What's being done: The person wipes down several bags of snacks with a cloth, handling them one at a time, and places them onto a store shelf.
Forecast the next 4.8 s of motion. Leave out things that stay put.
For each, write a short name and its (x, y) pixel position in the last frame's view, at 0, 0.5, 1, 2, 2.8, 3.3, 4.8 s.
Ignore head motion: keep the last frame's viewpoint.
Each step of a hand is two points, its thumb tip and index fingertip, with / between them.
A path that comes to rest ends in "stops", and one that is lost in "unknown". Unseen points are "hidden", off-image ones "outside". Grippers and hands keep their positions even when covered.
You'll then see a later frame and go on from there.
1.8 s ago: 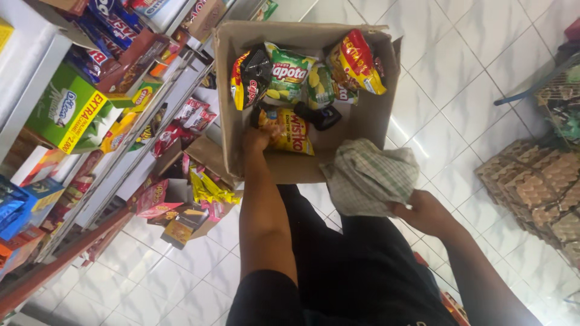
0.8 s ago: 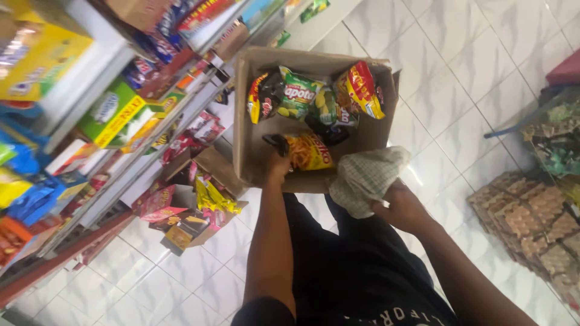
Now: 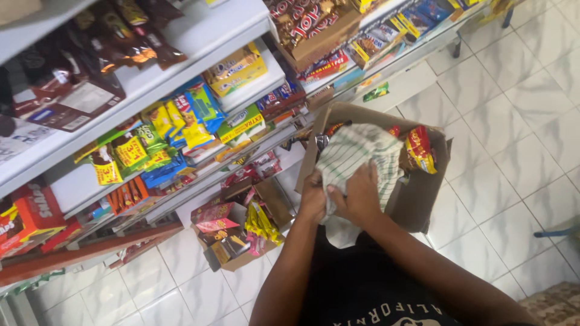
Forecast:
yellow and black Twistko snack bag: (378, 169) (359, 177) (373, 216) hidden outside outside outside
white and green checkered cloth: (358, 168) (391, 177) (419, 207) outside outside (230, 291) outside
left hand: (338, 180)/(339, 167) (337, 202)/(340, 178) (351, 249)/(350, 217) (247, 301)/(250, 299) outside outside outside
right hand: (333, 188)/(351, 176) (399, 155)/(417, 135) (431, 178)/(428, 165) outside/(249, 312) (234, 314)/(235, 297) (204, 270)/(213, 255) outside

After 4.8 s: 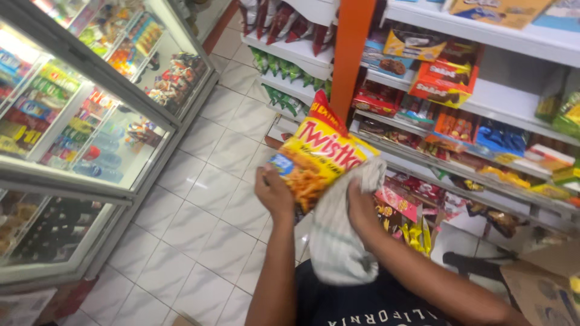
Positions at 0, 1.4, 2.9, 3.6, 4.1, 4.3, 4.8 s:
yellow and black Twistko snack bag: (319, 156) (393, 225) hidden (494, 313) (549, 293) (497, 262) (456, 243)
white and green checkered cloth: (343, 222) (404, 275) (520, 299) (528, 315) (567, 316) (528, 296) (475, 265)
left hand: (267, 168)/(276, 178) (359, 189)/(356, 187) (461, 288)/(459, 285) (508, 308)/(492, 292) (566, 310)/(525, 259) (512, 275)/(477, 254) (458, 247)/(449, 236)
right hand: (358, 180)/(352, 191) (423, 225)/(430, 218) (487, 291)/(488, 266) (517, 302)/(507, 284) outside (539, 277)/(529, 275) (488, 243)/(481, 237)

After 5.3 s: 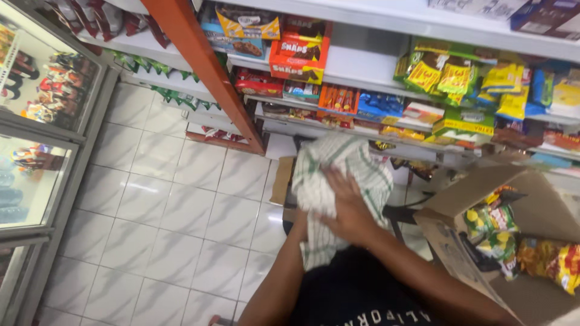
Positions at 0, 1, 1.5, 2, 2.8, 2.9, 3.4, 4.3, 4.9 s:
yellow and black Twistko snack bag: (341, 192) (293, 170) (284, 149) (285, 152) (286, 156) (298, 160) (334, 186) (358, 207) (374, 222)
white and green checkered cloth: (340, 190) (325, 196) (322, 165) (324, 172) (315, 171) (327, 177) (368, 239) (378, 224) (400, 212)
left hand: (319, 180)/(332, 174) (271, 168)/(275, 153) (291, 170)/(284, 156) (300, 198)/(300, 181) (296, 183)/(289, 167) (309, 185)/(300, 171) (321, 185)/(321, 173) (351, 195)/(358, 197) (342, 202)/(361, 202)
right hand: (316, 214)/(322, 175) (315, 190)/(314, 178) (304, 194)/(316, 162) (287, 155)/(309, 144) (299, 203)/(320, 164) (311, 188)/(335, 160) (353, 195)/(349, 185) (376, 242)/(375, 204) (405, 219)/(395, 205)

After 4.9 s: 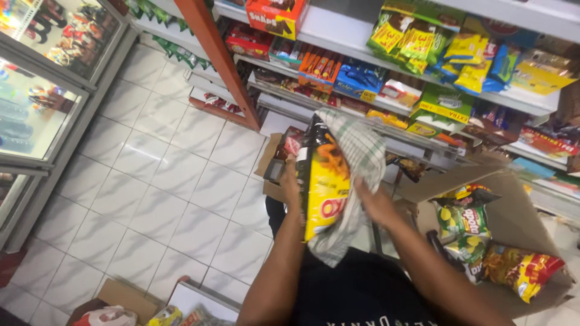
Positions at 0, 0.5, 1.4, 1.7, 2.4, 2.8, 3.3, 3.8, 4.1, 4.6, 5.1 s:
yellow and black Twistko snack bag: (324, 179) (338, 209) (280, 169) (235, 153) (216, 145) (181, 135) (208, 107) (237, 95) (288, 102) (350, 167) (401, 217)
white and green checkered cloth: (353, 177) (379, 160) (336, 193) (264, 166) (225, 123) (227, 113) (250, 85) (296, 126) (332, 130) (395, 155) (423, 212)
left hand: (294, 156)/(314, 160) (342, 172)/(356, 182) (285, 184)/(271, 168) (250, 179)/(232, 169) (221, 158)/(209, 142) (186, 143)/(183, 136) (209, 127)/(207, 113) (235, 109)/(237, 102) (283, 118)/(282, 102) (347, 187)/(348, 161) (397, 223)/(397, 196)
right hand: (356, 181)/(352, 172) (358, 170)/(361, 147) (341, 181)/(336, 178) (266, 201)/(264, 175) (209, 100)/(210, 96) (215, 121)/(220, 114) (245, 79)/(254, 67) (283, 123)/(285, 126) (328, 112)/(335, 106) (371, 148)/(381, 141) (433, 209)/(426, 207)

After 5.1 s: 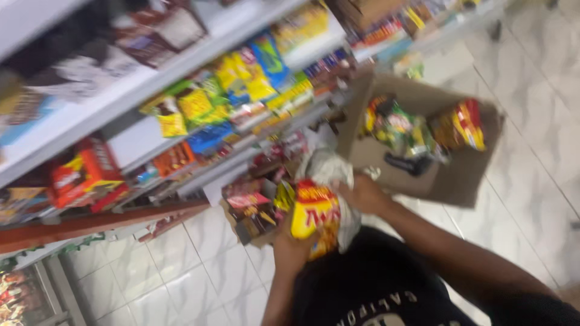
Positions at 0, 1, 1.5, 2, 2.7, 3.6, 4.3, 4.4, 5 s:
yellow and black Twistko snack bag: (317, 217) (295, 159) (306, 173) (320, 180) (321, 201) (297, 201) (258, 271) (252, 282) (312, 280)
white and green checkered cloth: (333, 186) (348, 173) (343, 174) (352, 165) (354, 167) (362, 175) (302, 229) (301, 230) (344, 252)
left hand: (319, 227)/(300, 205) (314, 189)/(303, 171) (326, 200)/(312, 175) (325, 203)/(315, 181) (294, 216)/(299, 198) (250, 224)/(262, 197) (258, 300)/(252, 268) (251, 317)/(243, 285) (295, 306)/(291, 279)
right hand: (333, 180)/(333, 176) (336, 225)/(328, 214) (336, 216)/(326, 205) (348, 156)/(339, 148) (361, 172)/(368, 193) (382, 186)/(381, 173) (295, 257)/(284, 227) (294, 252)/(284, 226) (318, 242)/(310, 226)

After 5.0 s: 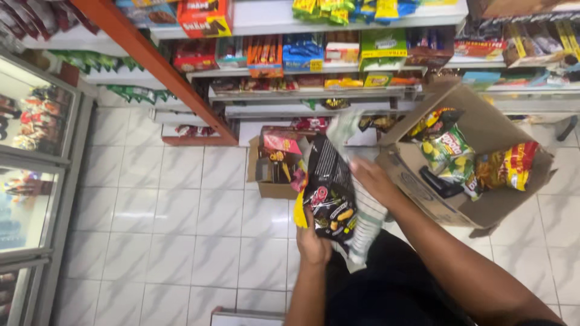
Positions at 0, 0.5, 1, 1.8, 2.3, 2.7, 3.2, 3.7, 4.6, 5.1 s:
yellow and black Twistko snack bag: (328, 195) (318, 195) (345, 179) (399, 165) (385, 155) (381, 148) (372, 134) (350, 136) (348, 167) (386, 143)
white and green checkered cloth: (362, 195) (384, 230) (400, 221) (418, 184) stops
black handheld barcode scanner: (440, 184) (440, 184) (440, 184) (440, 184) (432, 182) (443, 180) (434, 168) (390, 174) hidden hidden
left hand: (303, 205)/(309, 186) (279, 189)/(293, 172) (327, 184)/(332, 177) (394, 170)/(387, 170) (375, 151)/(371, 157) (368, 142)/(369, 150) (350, 134)/(361, 127) (322, 145)/(342, 134) (344, 165)/(350, 154) (377, 164)/(378, 155)
right hand: (350, 170)/(346, 158) (375, 226)/(369, 196) (395, 201)/(393, 183) (422, 173)/(417, 182) (426, 165)/(418, 176) (435, 182)/(434, 185) (436, 196)/(440, 180) (402, 198)/(395, 175) (441, 179)/(444, 186) (420, 146)/(392, 145)

